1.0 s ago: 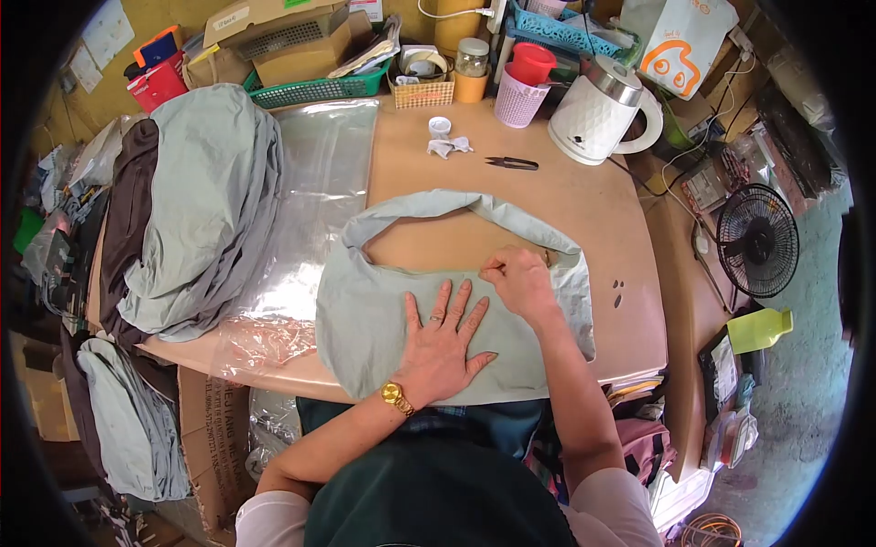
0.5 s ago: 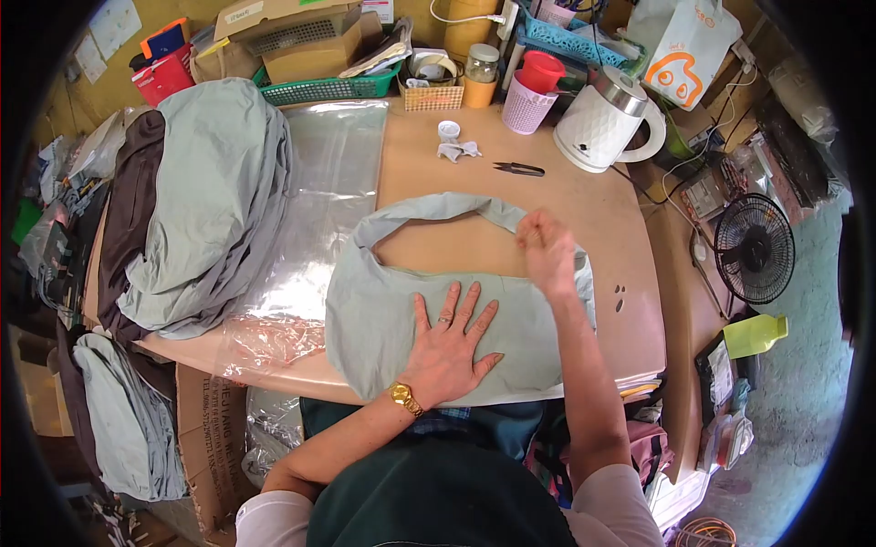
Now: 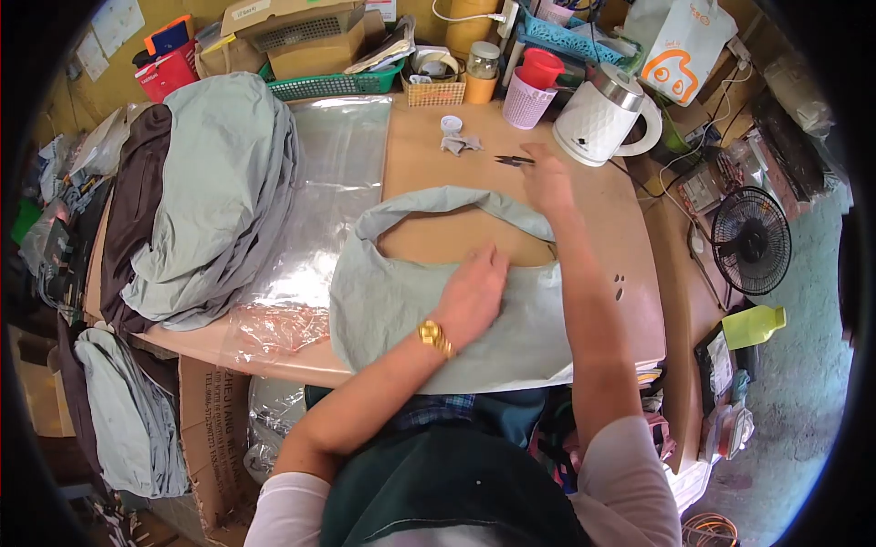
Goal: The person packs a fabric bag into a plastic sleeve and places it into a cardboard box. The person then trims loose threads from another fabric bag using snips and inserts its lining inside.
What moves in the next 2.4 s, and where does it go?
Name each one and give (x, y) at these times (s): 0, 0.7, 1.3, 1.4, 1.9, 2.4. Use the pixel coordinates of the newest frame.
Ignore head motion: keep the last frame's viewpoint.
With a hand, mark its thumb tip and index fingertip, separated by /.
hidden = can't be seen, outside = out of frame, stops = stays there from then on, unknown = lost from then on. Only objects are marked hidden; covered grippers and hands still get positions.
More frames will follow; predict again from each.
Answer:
black thread snips: (516, 161) (539, 194) (510, 274) (512, 275) (512, 277) (537, 267)
left hand: (503, 285)/(509, 255) (488, 252)/(478, 255) (485, 252)/(478, 256) (488, 252)/(478, 258) (487, 250)/(477, 257) (499, 270)/(499, 265)
right hand: (519, 163)/(522, 157) (544, 191)/(540, 184) (505, 282)/(523, 267) (509, 285)/(527, 269) (508, 284)/(527, 270) (533, 273)/(539, 260)

